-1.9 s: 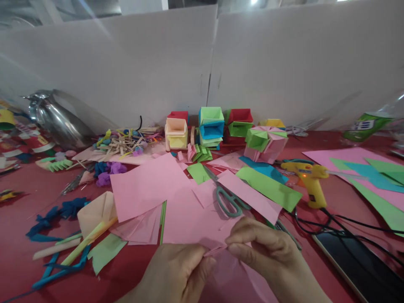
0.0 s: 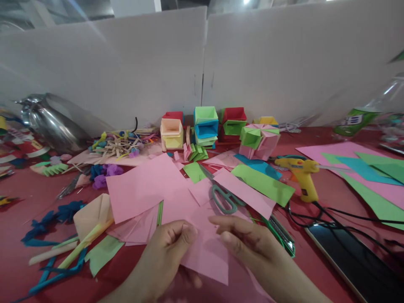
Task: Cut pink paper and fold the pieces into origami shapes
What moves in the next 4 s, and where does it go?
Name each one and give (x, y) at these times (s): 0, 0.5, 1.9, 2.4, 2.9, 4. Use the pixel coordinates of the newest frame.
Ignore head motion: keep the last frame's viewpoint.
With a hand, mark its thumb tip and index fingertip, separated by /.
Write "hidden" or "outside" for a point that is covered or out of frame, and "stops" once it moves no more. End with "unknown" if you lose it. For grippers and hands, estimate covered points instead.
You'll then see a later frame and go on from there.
folded pink origami paper: (206, 254) (209, 235) (209, 240) (202, 235) (210, 236) (212, 244)
left hand: (200, 222)/(200, 243) (196, 238)/(204, 214) (197, 221)/(203, 243) (190, 213)/(199, 213) (210, 242)/(222, 236) (209, 234)/(216, 242)
right hand: (219, 238)/(209, 227) (218, 246)/(210, 217) (215, 230)/(215, 233) (213, 245)/(210, 218) (219, 226)/(221, 234) (216, 227)/(220, 219)

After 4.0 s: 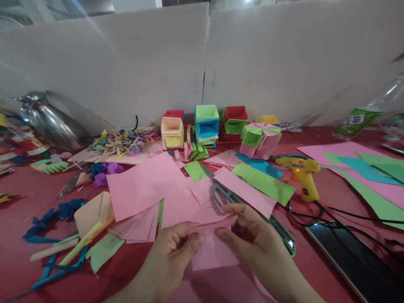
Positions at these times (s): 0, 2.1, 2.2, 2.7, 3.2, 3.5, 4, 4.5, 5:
folded pink origami paper: (213, 242) (200, 229) (200, 228) (206, 217) (205, 231) (208, 241) (205, 236) (216, 248) (219, 259)
left hand: (210, 232)/(217, 240) (210, 249)/(214, 263) (211, 250)/(214, 269) (204, 235)/(197, 245) (200, 220)/(206, 236) (199, 221)/(208, 234) (202, 223)/(209, 233) (208, 240)/(203, 261) (206, 251)/(201, 274)
right hand: (217, 225)/(221, 217) (211, 250)/(213, 265) (215, 252)/(215, 267) (216, 236)/(226, 252) (213, 241)/(221, 247) (222, 234)/(211, 230) (229, 235)/(206, 231) (218, 228)/(217, 234) (218, 236)/(223, 245)

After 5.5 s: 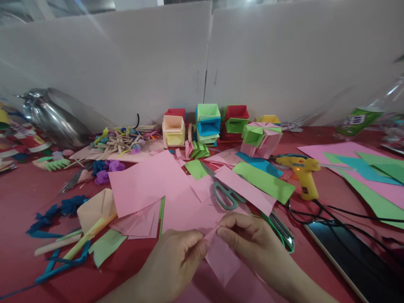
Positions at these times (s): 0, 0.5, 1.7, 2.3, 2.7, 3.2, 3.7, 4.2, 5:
folded pink origami paper: (221, 256) (210, 252) (206, 257) (211, 236) (208, 227) (211, 235) (208, 237) (211, 229) (223, 243)
left hand: (210, 240)/(193, 262) (204, 227)/(199, 243) (206, 236)/(204, 251) (203, 221)/(200, 238) (203, 219)/(198, 233) (209, 225)/(203, 238) (200, 216)/(193, 242) (195, 209)/(208, 224) (222, 246)/(228, 235)
right hand: (216, 228)/(218, 241) (216, 235)/(217, 246) (213, 243)/(215, 256) (222, 223)/(224, 239) (218, 236)/(213, 210) (212, 240)/(208, 218) (212, 250)/(206, 215) (219, 245)/(209, 214) (228, 217)/(221, 210)

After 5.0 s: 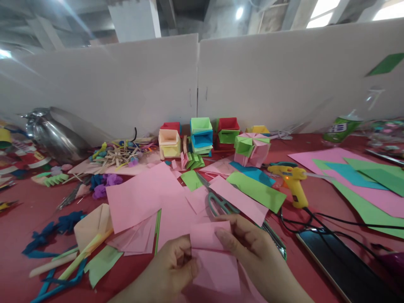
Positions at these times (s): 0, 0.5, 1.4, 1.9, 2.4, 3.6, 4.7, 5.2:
folded pink origami paper: (213, 255) (195, 243) (193, 240) (196, 246) (193, 239) (186, 227) (199, 242) (200, 236)
left hand: (211, 258)/(219, 247) (188, 222)/(190, 229) unknown
right hand: (218, 229)/(212, 222) (215, 247)/(201, 229) (212, 237)/(210, 222) (212, 238)/(217, 240) (200, 286)/(204, 267) (209, 257)/(211, 224) (197, 291)/(216, 291) (204, 269)/(219, 285)

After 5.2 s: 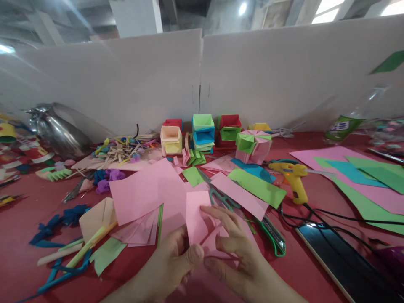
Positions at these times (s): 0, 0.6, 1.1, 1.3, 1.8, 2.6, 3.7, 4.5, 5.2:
folded pink origami paper: (203, 228) (195, 217) (203, 220) (196, 244) (198, 249) (208, 254) (200, 254) (197, 250) (197, 259)
left hand: (207, 240)/(205, 246) (206, 234)/(201, 258) (160, 212)/(181, 196) (195, 224)/(194, 218) (198, 230)/(195, 233) (212, 246)/(208, 240) (203, 237)/(198, 242) (198, 236)/(194, 240) (196, 232)/(195, 240)
right hand: (207, 259)/(221, 274) (214, 238)/(218, 198) (219, 226)/(215, 211) (216, 246)/(210, 244) (214, 231)/(213, 242) (215, 224)/(218, 239) (217, 237)/(208, 222) (212, 237)/(203, 228) (213, 236)/(210, 245)

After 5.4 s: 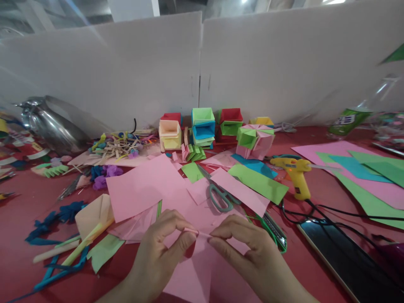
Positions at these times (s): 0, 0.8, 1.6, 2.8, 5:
folded pink origami paper: (197, 260) (204, 266) (206, 272) (212, 263) (202, 234)
left hand: (195, 230)/(197, 242) (198, 235)/(197, 250) (201, 235)/(200, 253) (202, 238)/(187, 248) unknown
right hand: (211, 237)/(208, 246) (213, 231)/(210, 244) (213, 238)/(216, 252) (214, 228)/(211, 221) (213, 234)/(213, 237)

